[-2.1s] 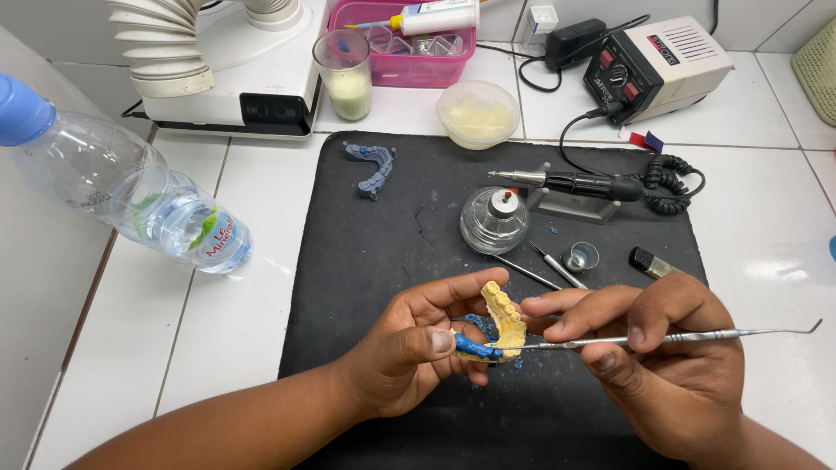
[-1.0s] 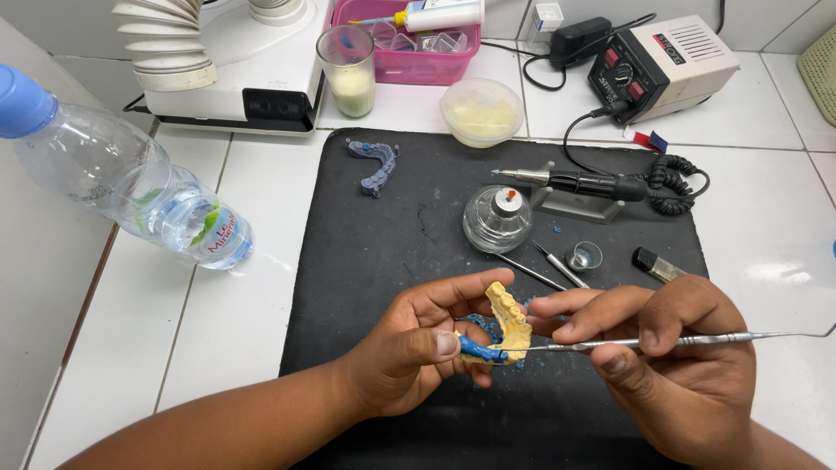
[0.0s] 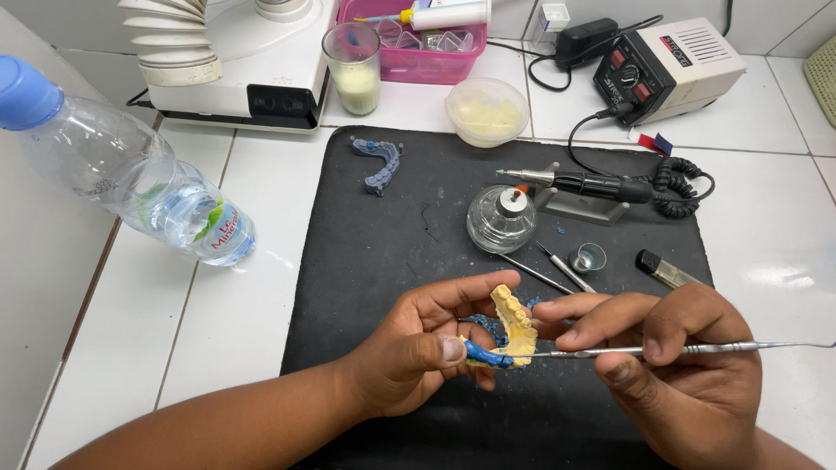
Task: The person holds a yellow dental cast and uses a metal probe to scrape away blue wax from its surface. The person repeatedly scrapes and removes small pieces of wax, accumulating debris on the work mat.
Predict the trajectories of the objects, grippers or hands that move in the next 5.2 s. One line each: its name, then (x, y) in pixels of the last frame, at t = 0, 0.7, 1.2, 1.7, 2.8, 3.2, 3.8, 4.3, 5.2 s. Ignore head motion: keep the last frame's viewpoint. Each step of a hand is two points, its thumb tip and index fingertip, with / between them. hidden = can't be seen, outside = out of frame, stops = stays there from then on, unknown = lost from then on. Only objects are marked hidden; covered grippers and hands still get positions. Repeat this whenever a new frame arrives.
yellow dental cast with blue wax: (512, 334) (514, 334) (513, 334) (522, 371) (511, 317) (508, 315) (503, 303) (491, 286) (496, 294)
double-ended metal probe: (673, 350) (676, 348) (689, 331) (701, 276) (596, 274) (602, 270) (613, 309) (670, 247) (671, 253)
left hand: (460, 338)/(515, 281) (459, 343)/(517, 281) (468, 367)/(506, 273) (480, 423)/(517, 334) (472, 345)/(498, 258) (466, 343)/(494, 255) (467, 327)/(490, 248) (463, 313)/(472, 236) (455, 309)/(484, 242)
right hand: (612, 356)/(649, 343) (620, 356)/(653, 342) (658, 334)/(689, 333) (653, 277)/(681, 268) (566, 289)/(583, 282) (573, 285)/(591, 279) (563, 324)/(589, 320) (610, 240)/(641, 235) (630, 248)/(655, 246)

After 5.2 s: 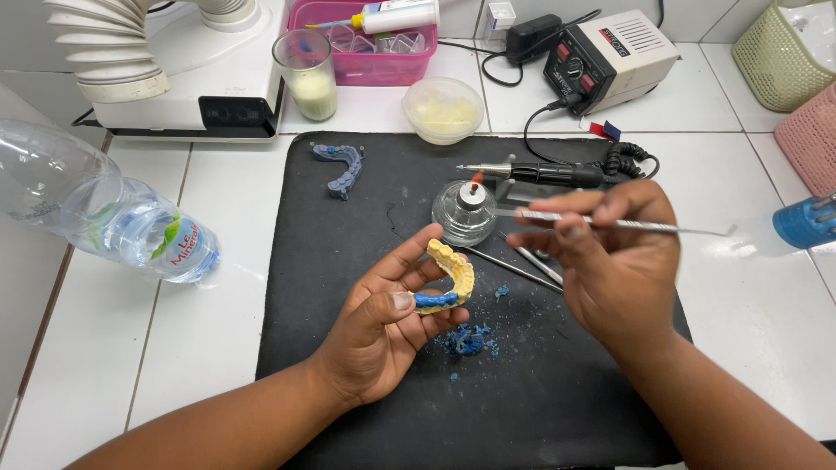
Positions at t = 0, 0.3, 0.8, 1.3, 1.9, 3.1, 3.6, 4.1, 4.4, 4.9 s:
yellow dental cast with blue wax: (456, 278) (467, 300) (472, 306) (473, 308) (475, 309) (480, 314) (478, 313) (477, 309) (486, 319) (482, 320)
double-ended metal probe: (609, 223) (613, 296) (618, 311) (618, 314) (617, 314) (618, 320) (627, 311) (651, 249) (654, 243) (643, 241)
left hand: (414, 294)/(443, 230) (408, 302)/(465, 254) (418, 305)/(475, 260) (420, 309)/(476, 262) (422, 310)/(477, 262) (424, 318)/(481, 266) (425, 324)/(474, 261) (444, 356)/(449, 261) (445, 366)/(464, 269) (438, 354)/(461, 271)
right hand: (572, 222)/(595, 218) (576, 303)/(602, 295) (567, 323)/(598, 309) (565, 326)/(596, 309) (566, 326)/(598, 313) (574, 330)/(607, 317) (595, 316)/(627, 300) (630, 249)/(643, 250) (625, 245)/(637, 238) (611, 243)/(613, 236)

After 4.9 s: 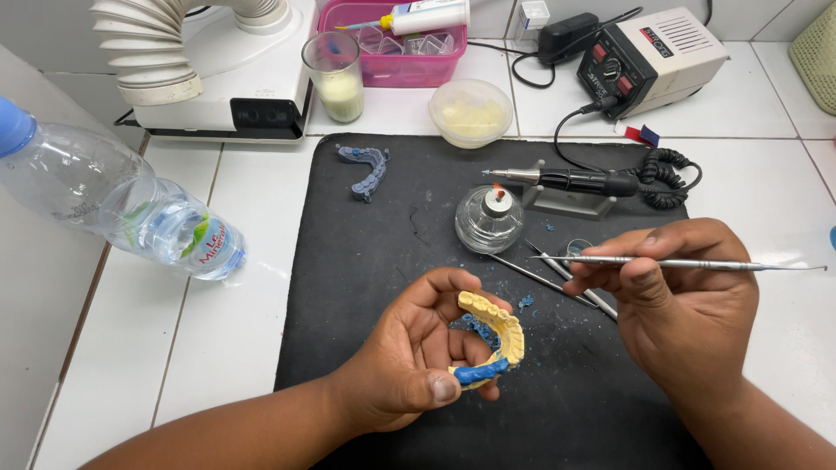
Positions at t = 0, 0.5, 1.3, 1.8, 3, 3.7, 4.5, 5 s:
yellow dental cast with blue wax: (503, 339) (489, 327) (480, 336) (478, 348) (472, 339) (489, 319) stops
double-ended metal probe: (679, 262) (666, 250) (661, 263) (613, 353) (590, 337) (616, 211) (606, 236) (606, 237)
left hand: (456, 375)/(482, 285) (476, 386)/(481, 295) (492, 403)/(458, 313) (498, 415)/(450, 335) (493, 398)/(455, 325) (494, 383)/(491, 290) (491, 373)/(481, 279) (489, 378)/(484, 278)
right hand: (644, 263)/(646, 256) (628, 252)/(631, 241) (626, 268)/(613, 252) (581, 356)/(559, 335) (561, 327)/(553, 301) (589, 213)/(584, 198) (574, 229)/(565, 220) (570, 228)/(561, 224)

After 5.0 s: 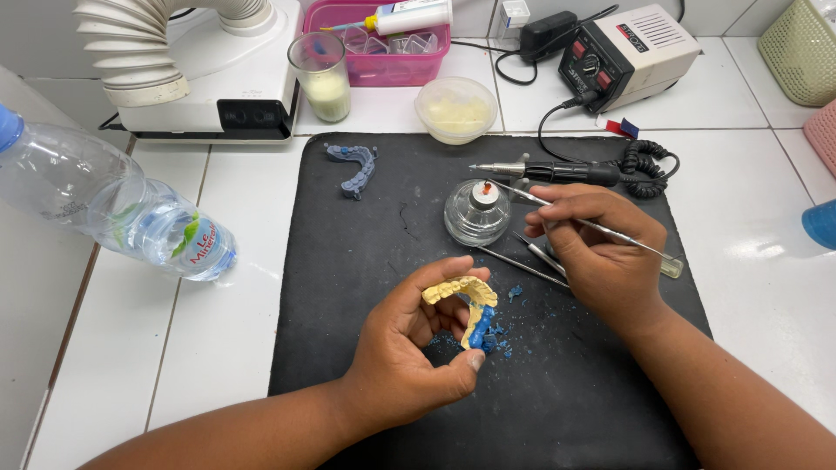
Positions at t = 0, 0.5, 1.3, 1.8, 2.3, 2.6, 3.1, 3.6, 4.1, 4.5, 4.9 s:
yellow dental cast with blue wax: (474, 300) (475, 302) (437, 258) (427, 244) (432, 246) stops
double-ended metal probe: (585, 222) (584, 223) (579, 228) (548, 294) (543, 291) (551, 280) (578, 260) (569, 272) (552, 286) (547, 283) (563, 282)
lump of blue wax: hidden hidden (479, 344) (479, 344) (477, 349) (481, 346) (497, 307) (484, 326) (484, 326) (482, 329) (494, 332)
left hand: (477, 362)/(470, 265) (479, 364)/(472, 267) (452, 311)/(421, 225) (439, 292)/(409, 212) (444, 295)/(416, 215) (444, 297)/(416, 215) stops
right hand: (551, 215)/(543, 211) (548, 216)/(542, 210) (550, 242)/(554, 234) (529, 326)/(527, 320) (520, 328)/(521, 322) (526, 311)/(533, 303) (558, 280)/(559, 272) (537, 300)/(542, 291) (525, 313)/(523, 308) (522, 311)/(521, 308) (534, 309)/(541, 302)

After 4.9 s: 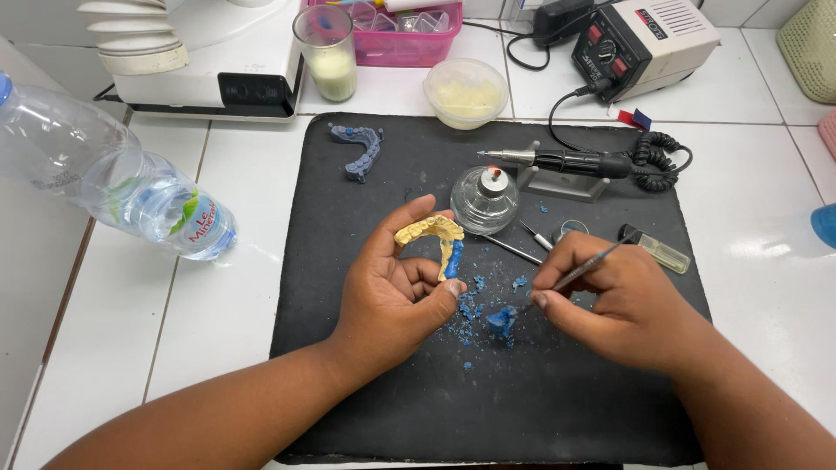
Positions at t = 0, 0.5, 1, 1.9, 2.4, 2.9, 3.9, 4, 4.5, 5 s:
yellow dental cast with blue wax: (444, 236) (470, 265) (465, 255) (451, 247) (458, 250) (459, 252) (476, 287) stops
double-ended metal probe: (575, 273) (576, 281) (582, 300) (591, 251) (594, 188) (595, 190) (655, 297) (657, 304) (658, 318) (659, 316)
lump of blue wax: (503, 321) (493, 298) (491, 307) (484, 338) stops
left hand: (455, 290)/(431, 203) (470, 324)/(464, 228) (469, 302)/(453, 221) (462, 295)/(441, 213) (466, 299)/(447, 215) (467, 300)/(448, 216) (474, 348)/(466, 236) (476, 349)/(470, 240) stops
right hand: (544, 299)/(551, 293) (546, 304)/(539, 291) (546, 320)/(544, 310) (553, 271)/(555, 264) (564, 185)/(577, 176) (563, 188)/(573, 180) (598, 305)/(641, 301) (594, 313)/(639, 303) (586, 324)/(624, 315) (586, 322)/(624, 314)

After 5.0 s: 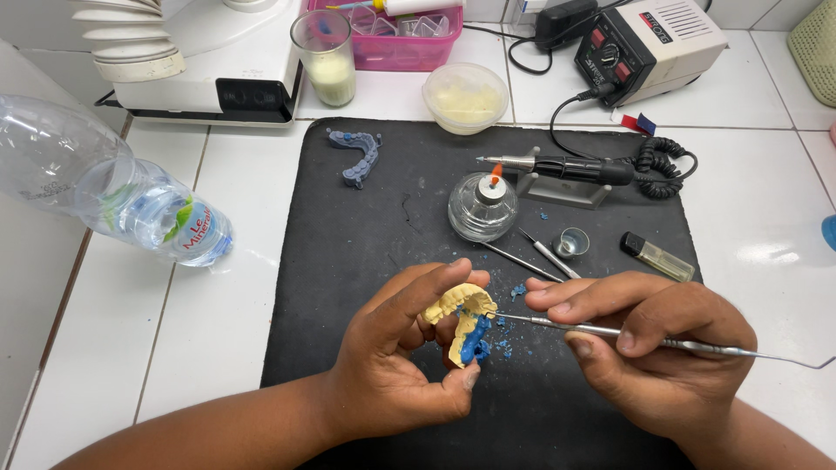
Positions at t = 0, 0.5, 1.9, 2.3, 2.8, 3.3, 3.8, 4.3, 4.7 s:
yellow dental cast with blue wax: (470, 311) (471, 310) (474, 284) (473, 279) (438, 252) (445, 255) (448, 257) (444, 254) (453, 259)
double-ended metal probe: (661, 342) (659, 342) (600, 209) (600, 210) (601, 235) (565, 264) (560, 263) (596, 248) (619, 219)
left hand: (471, 371)/(467, 262) (471, 372)/(468, 263) (468, 342)/(458, 245) (464, 337)/(451, 231) (438, 303)/(413, 203) (443, 310)/(424, 212) (447, 313)/(428, 215) (443, 309)/(423, 212) (456, 314)/(434, 214)
right hand: (584, 344)/(624, 338) (579, 346)/(618, 338) (558, 204)/(579, 197) (558, 205)/(577, 199) (562, 241)/(583, 233) (532, 284)/(544, 273) (528, 281)/(542, 272) (555, 265)/(574, 257) (570, 213)/(596, 208)

